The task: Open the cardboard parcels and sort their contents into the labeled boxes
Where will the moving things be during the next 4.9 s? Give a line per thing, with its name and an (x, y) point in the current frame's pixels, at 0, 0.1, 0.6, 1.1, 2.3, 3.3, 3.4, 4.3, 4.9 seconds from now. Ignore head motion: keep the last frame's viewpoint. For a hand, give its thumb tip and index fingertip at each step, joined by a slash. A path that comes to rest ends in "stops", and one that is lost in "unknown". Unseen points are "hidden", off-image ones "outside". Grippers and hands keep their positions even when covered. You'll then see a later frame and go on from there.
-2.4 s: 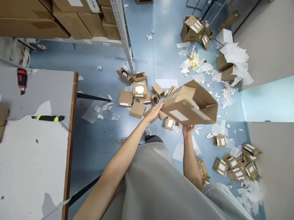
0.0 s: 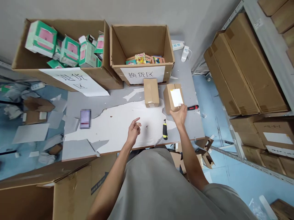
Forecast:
cardboard parcel with white label: (174, 98) (177, 103) (143, 130) (145, 129) (143, 126) (142, 128) stops
left hand: (139, 126)/(140, 119) (138, 128)/(140, 121) (128, 139)/(128, 129) (127, 143)/(126, 133) (126, 142)/(128, 137) (122, 133)/(124, 133) (120, 134)/(123, 132) (122, 136)/(125, 137) (120, 135)/(121, 135)
right hand: (171, 110)/(180, 103) (174, 118)/(183, 110) (150, 144)/(146, 130) (146, 141)/(153, 128) (148, 136)/(149, 131) (147, 130)/(148, 126) (149, 130)/(149, 126) (149, 132)/(149, 130) (146, 130)/(149, 129)

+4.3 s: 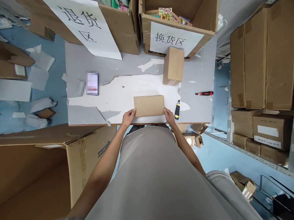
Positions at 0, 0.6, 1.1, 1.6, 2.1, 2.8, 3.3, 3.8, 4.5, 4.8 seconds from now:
cardboard parcel with white label: (149, 106) (150, 105) (148, 108) (158, 107) (160, 107) (147, 106) (134, 107) (149, 107) stops
left hand: (135, 109)/(137, 110) (136, 107)/(136, 107) (131, 106)/(130, 106) (159, 117)/(160, 109) (165, 121)/(166, 109) (133, 106)/(131, 103) (118, 105)/(117, 105) (135, 106)/(132, 105) (136, 111)/(133, 108) (134, 105)/(131, 100)
right hand: (164, 109)/(161, 108) (163, 107)/(163, 106) (163, 107)/(164, 107) (176, 104)/(174, 109) (176, 105)/(174, 109) (161, 109)/(160, 107) (131, 118)/(129, 111) (161, 109)/(161, 106) (164, 111)/(163, 109) (164, 104)/(165, 104)

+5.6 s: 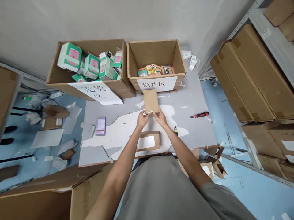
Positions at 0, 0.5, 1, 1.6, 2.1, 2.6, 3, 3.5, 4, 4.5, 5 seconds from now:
cardboard parcel with white label: (147, 141) (147, 141) (147, 141) (148, 140) (148, 140) (148, 140) (148, 140) (149, 139) (148, 138) (142, 140) (156, 139)
yellow and black utility knife: (176, 130) (176, 135) (168, 136) (137, 146) (133, 147) (135, 146) (153, 144) (163, 140) (173, 137) (161, 140) (164, 136)
left hand: (149, 114)/(148, 109) (127, 134)/(125, 132) (134, 145)/(135, 139) (136, 146)/(137, 139) (137, 146)/(138, 138) (137, 146)/(138, 138) (135, 145)/(137, 138) (136, 143)/(136, 137) (136, 141)/(135, 136) (128, 142)/(128, 137) (145, 140)/(144, 133)
right hand: (153, 113)/(154, 108) (174, 133)/(179, 129) (169, 136)/(170, 131) (140, 146)/(141, 142) (139, 146)/(141, 142) (143, 145)/(144, 142) (159, 143)/(159, 140) (171, 140)/(167, 139) (175, 138)/(172, 137) (156, 138)/(161, 141) (160, 136)/(164, 138)

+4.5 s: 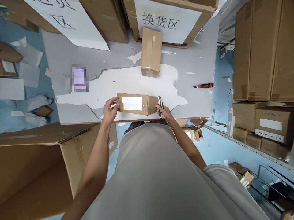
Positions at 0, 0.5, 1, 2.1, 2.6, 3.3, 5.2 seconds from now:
cardboard parcel with white label: (137, 104) (153, 104) (150, 105) (151, 105) (150, 104) (148, 103) (148, 101)
yellow and black utility knife: (160, 106) (168, 101) (155, 111) (143, 123) (169, 108) (163, 105) (168, 101)
left hand: (119, 104)/(118, 98) (140, 105)/(138, 98) (138, 103)/(138, 99) (136, 103)/(138, 99) (137, 102)/(137, 98) (145, 104)/(139, 93) (130, 100)/(130, 95)
right hand: (154, 103)/(158, 108) (160, 101)/(164, 104) (152, 113)/(153, 107) (143, 127)/(144, 119) (166, 109)/(168, 101) (164, 109)/(163, 100) (166, 102)/(165, 100)

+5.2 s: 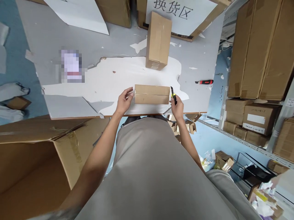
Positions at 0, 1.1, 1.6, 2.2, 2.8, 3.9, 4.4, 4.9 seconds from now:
cardboard parcel with white label: (152, 95) (151, 98) (151, 98) (151, 98) (151, 98) (152, 98) (145, 97) (154, 97)
yellow and black utility knife: (174, 96) (146, 99) (146, 98) (146, 97) (145, 98) (178, 98) (168, 100) (173, 95)
left hand: (135, 93)/(133, 88) (139, 103)/(138, 95) (139, 104)/(138, 94) (139, 103)/(138, 94) (139, 104)/(138, 95) (138, 101)/(136, 93) (127, 100)/(123, 92) (142, 102)/(139, 96)
right hand: (173, 97)/(170, 94) (149, 100)/(145, 97) (149, 99)/(144, 97) (150, 99)/(146, 97) (149, 99)/(145, 98) (182, 100)/(176, 100) (163, 96)/(164, 100) (168, 94)/(170, 99)

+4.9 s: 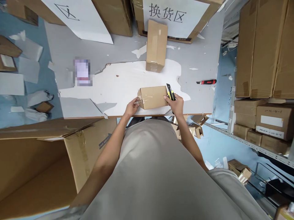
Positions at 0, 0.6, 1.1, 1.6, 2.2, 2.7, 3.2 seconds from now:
cardboard parcel with white label: (153, 98) (146, 99) stops
yellow and black utility knife: (171, 94) (157, 100) (140, 107) (137, 109) (162, 108) (164, 105) (162, 101)
left hand: (142, 103)/(140, 97) (138, 91)/(137, 89) (137, 92)/(138, 91) (136, 93)/(138, 93) (137, 97)/(135, 89) (144, 97)/(140, 89) (145, 97)/(139, 90)
right hand: (165, 94)/(168, 98) (152, 103)/(153, 98) (139, 110)/(138, 104) (137, 113)/(139, 111) (161, 112)/(160, 109) (164, 107)/(163, 101) (164, 105)/(162, 99)

